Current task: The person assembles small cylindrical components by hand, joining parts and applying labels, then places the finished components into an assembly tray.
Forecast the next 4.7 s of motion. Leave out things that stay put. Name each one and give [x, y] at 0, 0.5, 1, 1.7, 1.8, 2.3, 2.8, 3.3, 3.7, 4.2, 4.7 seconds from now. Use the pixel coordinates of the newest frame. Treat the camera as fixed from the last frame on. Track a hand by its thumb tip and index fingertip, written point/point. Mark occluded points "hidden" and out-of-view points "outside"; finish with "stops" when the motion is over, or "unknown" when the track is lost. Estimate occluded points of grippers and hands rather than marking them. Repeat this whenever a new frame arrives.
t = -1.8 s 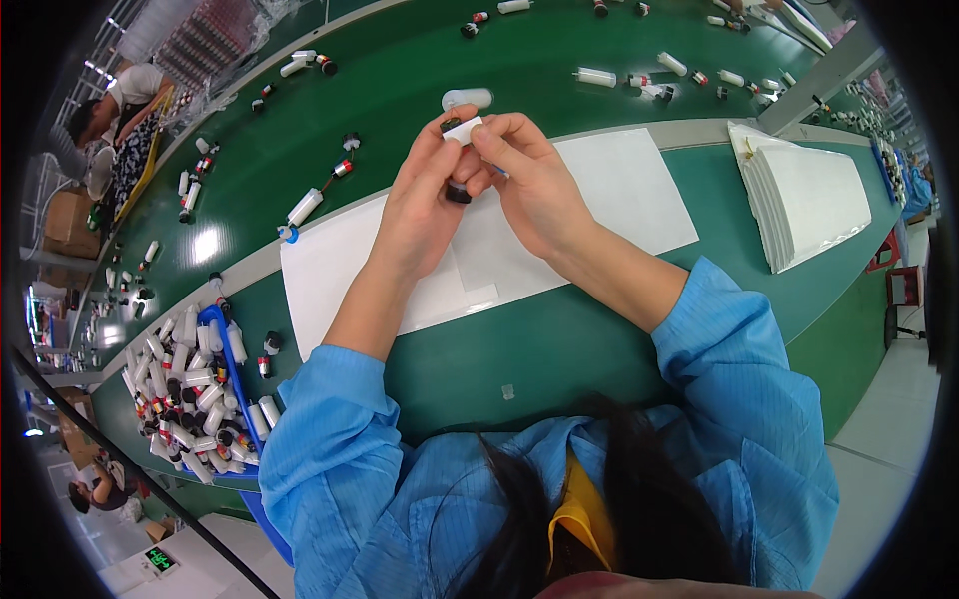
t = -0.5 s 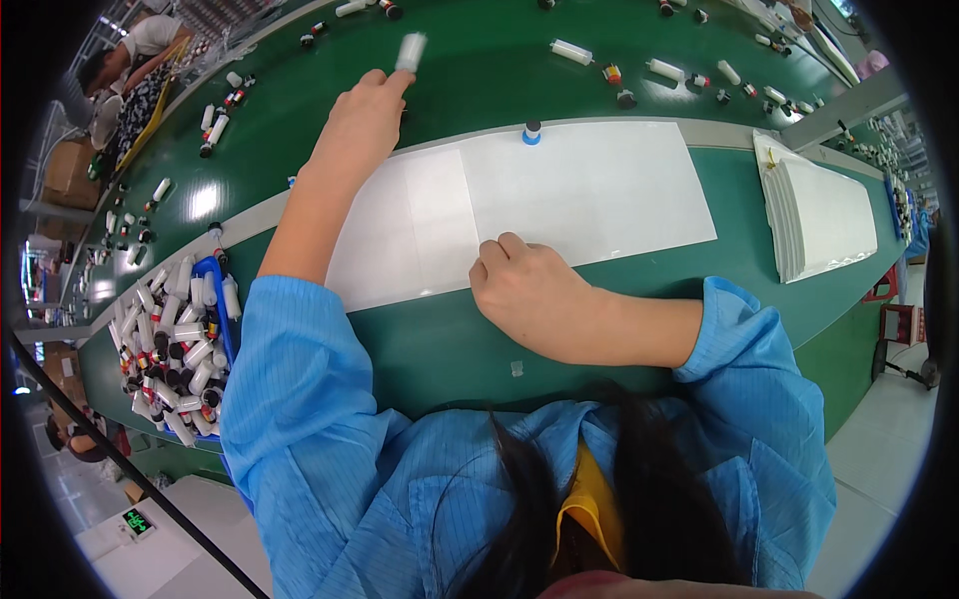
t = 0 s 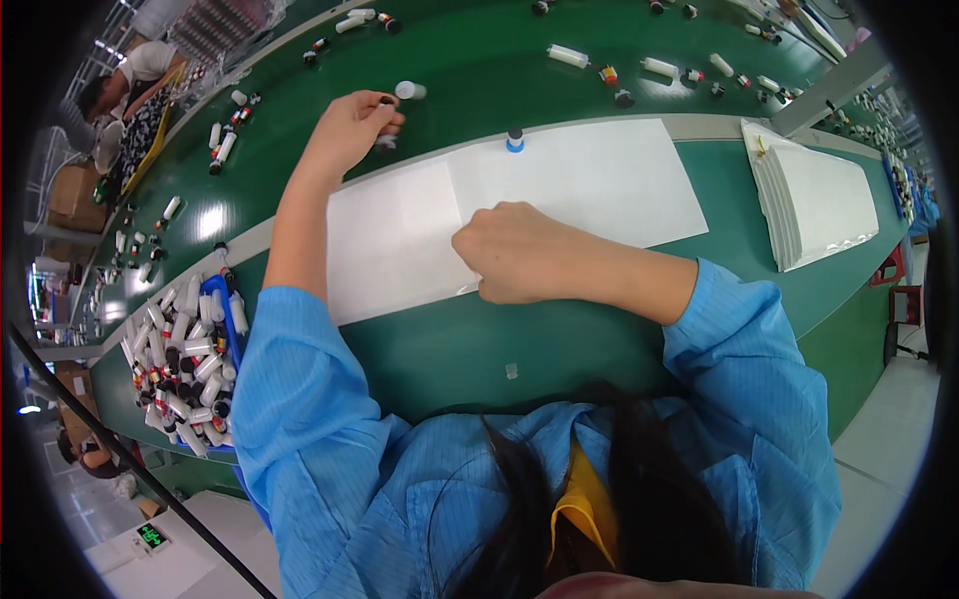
wired component with white cylinder: [390, 106] [456, 96] [469, 98] [542, 74] [602, 69] stops
wired component with white cylinder: [243, 112] [243, 112] [243, 112] [243, 112] [243, 112] [262, 72] [432, 109] [418, 90] [256, 121] [275, 203] [294, 183]
small white label: hidden [501, 78] [470, 98] hidden hidden hidden hidden hidden hidden hidden hidden
small blue and black cylinder: [515, 141] [515, 141] [515, 141] [515, 141] [515, 141] [515, 141] [579, 121] [540, 91] [534, 129] stops
white label backing sheet: [502, 202] [502, 202] [502, 202] [502, 202] [502, 202] [502, 202] [502, 202] [502, 202] [502, 202] [518, 207] [539, 210]
left hand: [385, 110]/[392, 106] [443, 94]/[473, 82] [448, 94]/[487, 81] [336, 76]/[341, 64] [298, 79]/[299, 66] [300, 88]/[296, 76] [458, 114]/[458, 98] [445, 91]/[449, 90] [346, 104]/[348, 98] [328, 191]/[318, 184] [342, 184]/[329, 182]
right hand: [498, 272]/[493, 265] [521, 78]/[526, 93] [488, 99]/[485, 105] [562, 79]/[559, 47] [565, 83]/[557, 55] [513, 154]/[518, 139] [566, 132]/[580, 124] [534, 104]/[547, 97] [525, 140]/[538, 135] stops

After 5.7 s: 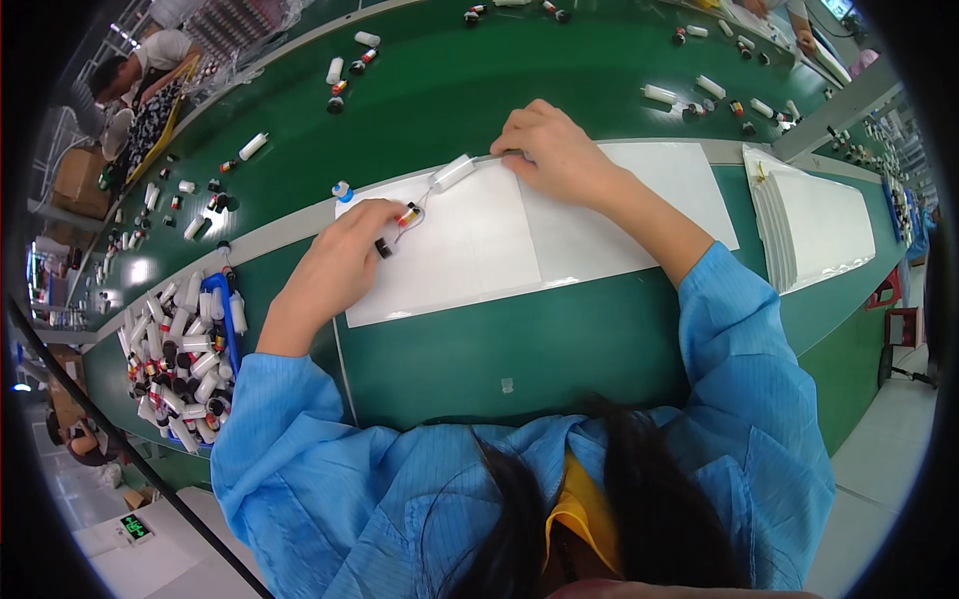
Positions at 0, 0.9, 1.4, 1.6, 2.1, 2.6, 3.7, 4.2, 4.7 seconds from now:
wired component with white cylinder: [409, 214] [394, 109] [404, 119] [416, 120] [492, 103] [496, 95] [506, 92] [493, 85] [515, 92]
small white label: hidden hidden hidden hidden [501, 39] [506, 30] [499, 100] [505, 110] [507, 99]
left hand: [375, 241]/[400, 218] [403, 98]/[420, 101] [414, 115]/[413, 128] [424, 110]/[433, 120] [476, 117]/[483, 124] [481, 118]/[487, 116] [494, 108]/[514, 87] [487, 100]/[511, 81] [492, 107]/[520, 88]
right hand: [511, 161]/[501, 155] [503, 176]/[501, 176] [515, 175]/[503, 171] [523, 174]/[516, 166] [519, 123]/[514, 49] [534, 116]/[523, 46] [523, 93]/[515, 104] [525, 113]/[522, 113] [530, 92]/[508, 95]

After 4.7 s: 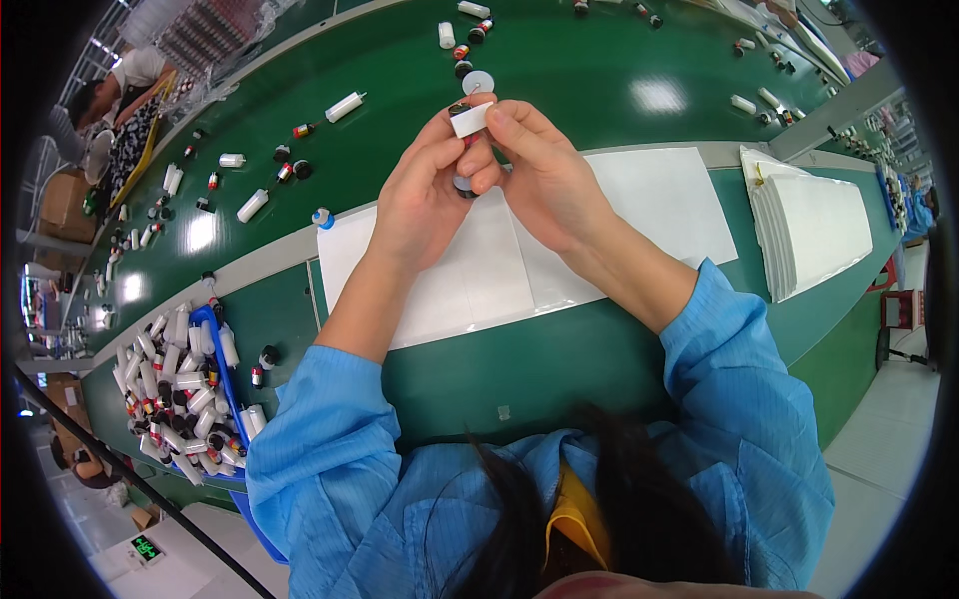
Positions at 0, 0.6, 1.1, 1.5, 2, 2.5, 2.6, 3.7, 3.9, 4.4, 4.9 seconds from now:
wired component with white cylinder: [469, 129] [470, 166] [524, 121] [692, 104] stops
wired component with white cylinder: [307, 129] [307, 129] [307, 129] [362, 104] [418, 130] [455, 126] [475, 135] [491, 165] [564, 95] [606, 94] [606, 94]
wired component with white cylinder: [276, 181] [276, 181] [276, 181] [276, 181] [276, 181] [276, 181] [276, 181] [276, 181] [413, 123] [407, 111] [404, 127]
small white label: [472, 120] [475, 145] hidden hidden hidden hidden hidden hidden hidden hidden hidden
small white label: hidden hidden hidden hidden hidden [495, 100] [468, 117] [485, 143] hidden hidden hidden
left hand: [455, 131]/[488, 104] [446, 126]/[509, 151] [494, 147]/[499, 130] [349, 117]/[342, 110] [416, 120]/[424, 122] [441, 122]/[468, 99] [459, 127]/[477, 96] [456, 130]/[521, 123] [437, 112]/[444, 106] [415, 106]/[413, 99] [410, 134]/[400, 125]
right hand: [498, 111]/[473, 115] [478, 145]/[472, 120] [524, 113]/[525, 89] [559, 106]/[558, 88] [506, 198]/[498, 191] [517, 94]/[521, 110] [493, 115]/[494, 125] [492, 132]/[481, 127] [535, 106]/[536, 75] [504, 228]/[500, 219] [513, 212]/[521, 202]

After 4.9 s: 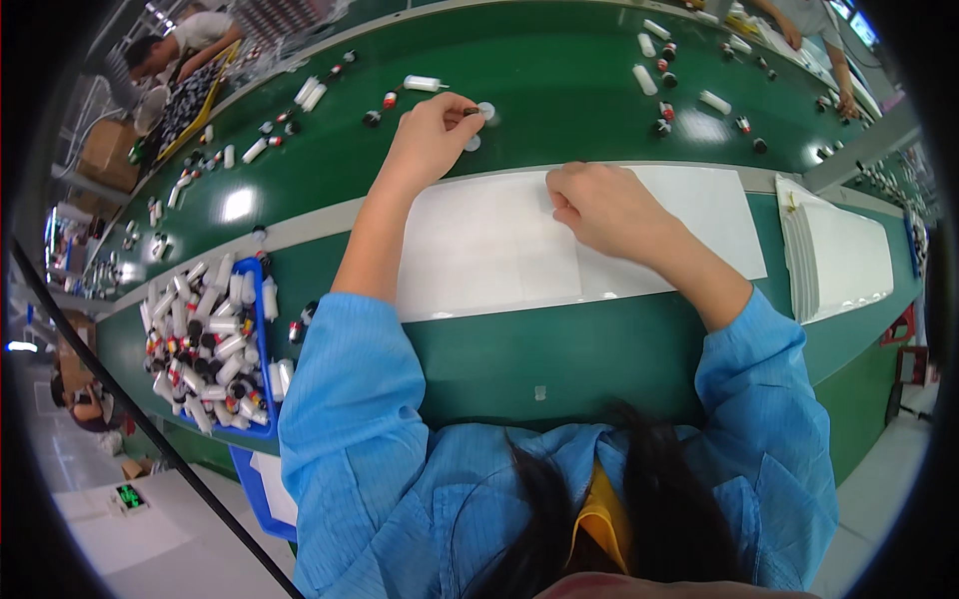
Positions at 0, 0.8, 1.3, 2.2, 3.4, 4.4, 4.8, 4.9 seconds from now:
wired component with white cylinder: [474, 117] [556, 136] [559, 124] [561, 143] [706, 123] stops
wired component with white cylinder: [393, 97] [393, 97] [393, 97] [393, 97] [505, 140] [553, 132] [549, 136] [544, 144]
small white label: hidden [580, 46] [552, 114] [552, 137] hidden hidden hidden hidden
left hand: [478, 124]/[468, 116] [531, 127]/[556, 138] [537, 132]/[560, 106] [532, 122]/[596, 141] [494, 123]/[508, 129] [526, 118]/[563, 112] [516, 114]/[573, 111] [515, 118]/[580, 122]
right hand: [566, 207]/[574, 199] [576, 133]/[576, 65] [580, 110]/[576, 126] [567, 135]/[545, 114] [572, 230]/[578, 219] [565, 125]/[557, 138] [564, 131]/[548, 138] [560, 131]/[547, 137]

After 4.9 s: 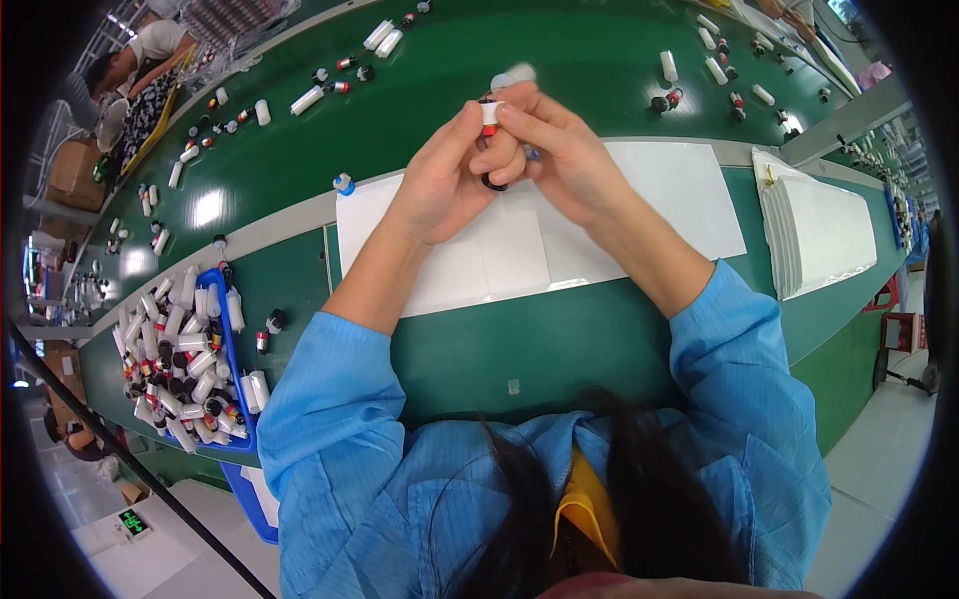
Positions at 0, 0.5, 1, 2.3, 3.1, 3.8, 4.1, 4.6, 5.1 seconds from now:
wired component with white cylinder: [490, 123] [584, 83] [705, 82] stops
wired component with white cylinder: [336, 88] [336, 88] [376, 71] [472, 105] [511, 116] [623, 84] [653, 80] stops
wired component with white cylinder: [348, 63] [348, 63] [348, 63] [348, 63] [348, 63] [468, 15] [469, 27] [443, 97] [450, 102]
small white label: [490, 112] [559, 88] [620, 73] [620, 73] [620, 73] hidden hidden hidden hidden
small white label: hidden hidden hidden [532, 80] [497, 107] hidden hidden hidden hidden
left hand: [462, 97]/[534, 96] [400, 75]/[400, 70] [388, 82]/[381, 67] [464, 99]/[495, 89] [472, 96]/[522, 87] [454, 30]/[459, 21] [461, 44]/[452, 38] [442, 96]/[454, 95] [450, 100]/[470, 81]
right hand: [511, 108]/[499, 115] [585, 91]/[591, 61] [519, 224]/[520, 214] [545, 84]/[546, 90] [521, 102]/[513, 111] [615, 90]/[617, 61] [548, 205]/[541, 191] [530, 245]/[532, 232] [553, 199]/[571, 192]

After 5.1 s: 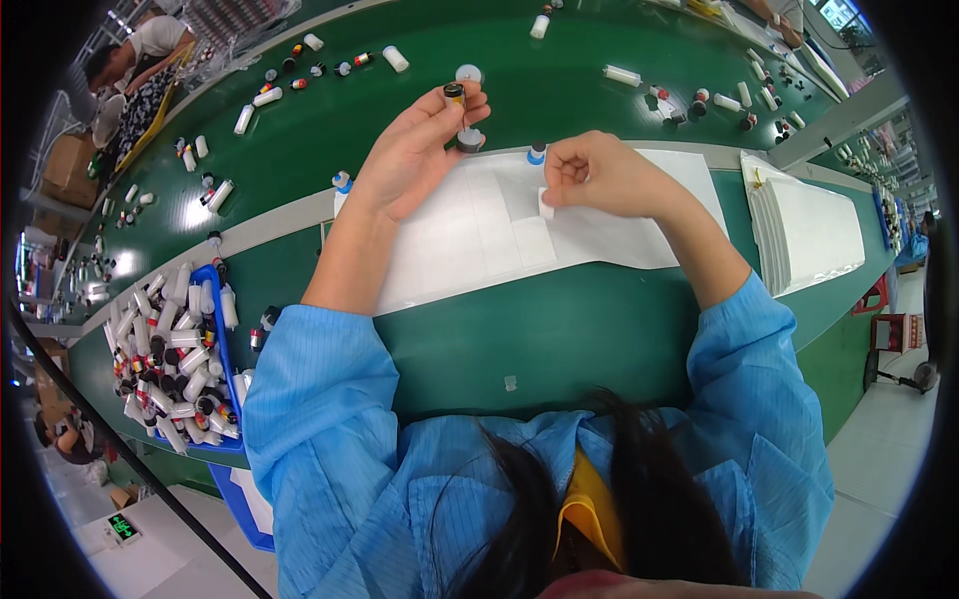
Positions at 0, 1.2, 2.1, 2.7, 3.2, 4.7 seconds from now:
wired component with white cylinder: [457, 102] [474, 117] [654, 92] stops
wired component with white cylinder: [364, 60] [364, 60] [421, 51] [450, 107] [477, 99] [515, 113]
small white label: [545, 204] [473, 108] hidden hidden hidden hidden
small white label: hidden hidden hidden [536, 235] [490, 107] [513, 110]
left hand: [455, 102]/[473, 85] [450, 99]/[502, 91] [413, 62]/[404, 61] [454, 102]/[474, 91] [485, 121]/[501, 85] [497, 100]/[523, 122]
right hand: [552, 200]/[569, 193] [493, 105]/[486, 112] [526, 259]/[520, 247] [540, 245]/[553, 241] [517, 98]/[513, 108] [530, 100]/[525, 78]

